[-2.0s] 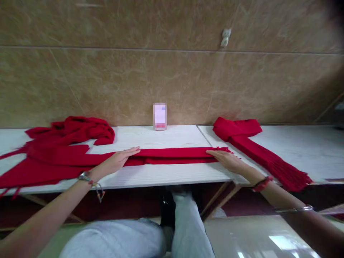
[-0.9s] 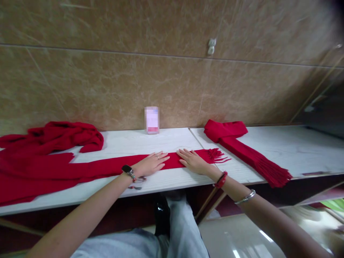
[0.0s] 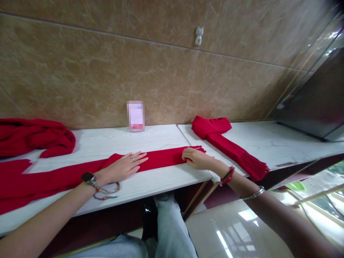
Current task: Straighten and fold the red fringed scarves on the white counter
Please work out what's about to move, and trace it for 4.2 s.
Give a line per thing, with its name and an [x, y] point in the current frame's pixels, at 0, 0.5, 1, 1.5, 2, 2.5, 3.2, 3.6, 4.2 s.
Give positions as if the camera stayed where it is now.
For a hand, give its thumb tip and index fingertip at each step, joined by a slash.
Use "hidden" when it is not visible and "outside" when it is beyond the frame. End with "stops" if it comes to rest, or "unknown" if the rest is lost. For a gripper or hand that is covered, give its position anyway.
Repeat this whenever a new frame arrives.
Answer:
long red fringed scarf: [109, 166] [108, 165] [113, 165] [105, 169] [108, 167] [110, 168] [110, 168] [111, 169] [103, 171]
left hand: [139, 167]/[148, 160] [148, 162]/[153, 159] [168, 161]/[172, 154] [164, 166]/[167, 155] [165, 164]/[169, 163] [166, 165]/[176, 160] [166, 166]/[175, 160] [166, 167]/[175, 160] [158, 168]/[163, 160]
right hand: [188, 159]/[184, 162] [196, 150]/[192, 153] [204, 149]/[201, 151] [188, 161]/[179, 157] [194, 156]/[189, 156] [199, 157]/[193, 157] [202, 155]/[195, 155] [180, 156]/[175, 148] [168, 152]/[165, 147]

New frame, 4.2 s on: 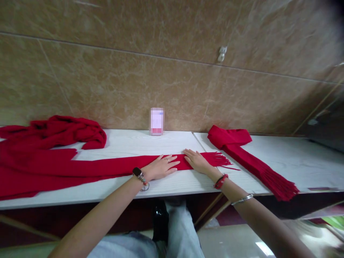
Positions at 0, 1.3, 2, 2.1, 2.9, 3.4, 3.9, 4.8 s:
left hand: [176, 170]/[180, 163] [113, 168]/[137, 165] [109, 169]/[134, 167] [107, 170]/[134, 167] [165, 167]/[172, 160] [164, 166]/[170, 157] [164, 165]/[166, 156] [126, 172]/[131, 161]
right hand: [185, 157]/[181, 151] [188, 164]/[177, 163] [190, 164]/[179, 163] [190, 164]/[180, 162] [190, 163]/[182, 156] [185, 155]/[181, 148] [205, 155]/[201, 152] [161, 164]/[157, 157]

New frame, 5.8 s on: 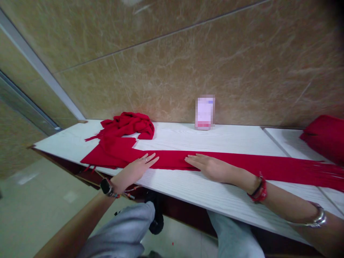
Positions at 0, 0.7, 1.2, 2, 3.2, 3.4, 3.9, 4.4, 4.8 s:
long red fringed scarf: [168, 160] [168, 160] [171, 160] [176, 159] [172, 156] [173, 155] [169, 158] [170, 157] [172, 157]
left hand: [141, 165]/[158, 159] [139, 165]/[156, 159] [160, 163]/[169, 156] [174, 167]/[174, 153] [199, 165]/[202, 153] [199, 165]/[201, 154] [198, 166]/[199, 156] [190, 166]/[192, 155] [191, 167]/[193, 155]
right hand: [200, 167]/[184, 161] [198, 170]/[183, 167] [194, 174]/[182, 166] [182, 160]/[181, 149] [286, 159]/[276, 150] [300, 161]/[290, 152] [213, 162]/[207, 151] [240, 160]/[230, 150] [274, 161]/[261, 150]

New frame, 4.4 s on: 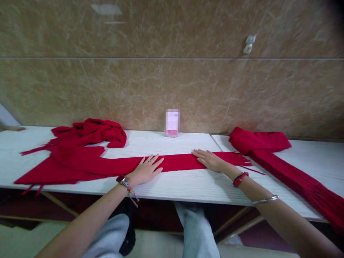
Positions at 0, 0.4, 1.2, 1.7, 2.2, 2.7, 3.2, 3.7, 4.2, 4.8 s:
long red fringed scarf: [143, 163] [145, 164] [136, 169] [134, 168] [134, 168] [133, 168] [134, 169] [133, 169] [135, 169] [141, 166]
left hand: [161, 169]/[163, 160] [162, 170]/[164, 160] [127, 172]/[130, 162] [92, 175]/[107, 164] [87, 177]/[106, 166] [78, 170]/[90, 165] [91, 178]/[102, 173] [99, 174]/[108, 172] [116, 175]/[125, 165] [134, 171]/[139, 161]
right hand: [197, 159]/[191, 153] [217, 158]/[210, 151] [149, 170]/[144, 163] [151, 170]/[146, 162] [152, 170]/[148, 162] [152, 170]/[148, 163] [152, 170]/[148, 163] [153, 170]/[148, 163] [154, 169]/[149, 162] [148, 171]/[145, 162]

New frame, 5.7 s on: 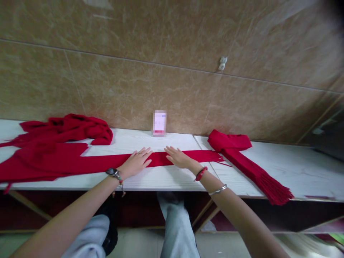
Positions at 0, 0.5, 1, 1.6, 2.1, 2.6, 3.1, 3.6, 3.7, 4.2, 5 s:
long red fringed scarf: [128, 161] [129, 161] [132, 162] [134, 161] [134, 161] [132, 160] [133, 151] [142, 162] [142, 162] stops
left hand: [149, 161]/[153, 153] [150, 165]/[154, 156] [156, 153]/[158, 152] [164, 152]/[164, 154] [167, 148]/[165, 150] [167, 150]/[167, 151] [191, 128]/[193, 130] [202, 149]/[202, 145] [202, 158]/[200, 149] [195, 163]/[197, 156] [195, 159]/[194, 151]
right hand: [168, 157]/[165, 150] [206, 157]/[201, 153] [177, 165]/[173, 163] [176, 163]/[175, 163] [173, 160]/[169, 154] [177, 160]/[171, 153] [202, 142]/[194, 133] [212, 158]/[204, 153] [211, 158]/[204, 155] [213, 161]/[203, 157] [202, 156]/[197, 153]

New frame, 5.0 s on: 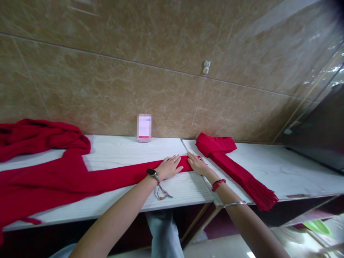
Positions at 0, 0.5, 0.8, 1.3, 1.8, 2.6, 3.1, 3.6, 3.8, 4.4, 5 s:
long red fringed scarf: [119, 177] [122, 174] [108, 181] [105, 180] [115, 171] [120, 172] [108, 179] [102, 178] [102, 180] [109, 178] [109, 179]
left hand: [183, 168]/[182, 159] [147, 163]/[144, 155] [107, 190]/[118, 168] [135, 183]/[145, 176] [142, 172]/[147, 170] [116, 182]/[139, 171] unknown
right hand: [190, 163]/[186, 160] [177, 162]/[174, 156] [171, 162]/[169, 156] [161, 161]/[157, 159] [169, 174]/[161, 166] [177, 171]/[165, 167] [131, 177]/[125, 172] [130, 177]/[116, 177] [133, 176]/[121, 175] [140, 177]/[127, 177] [140, 178]/[128, 178]

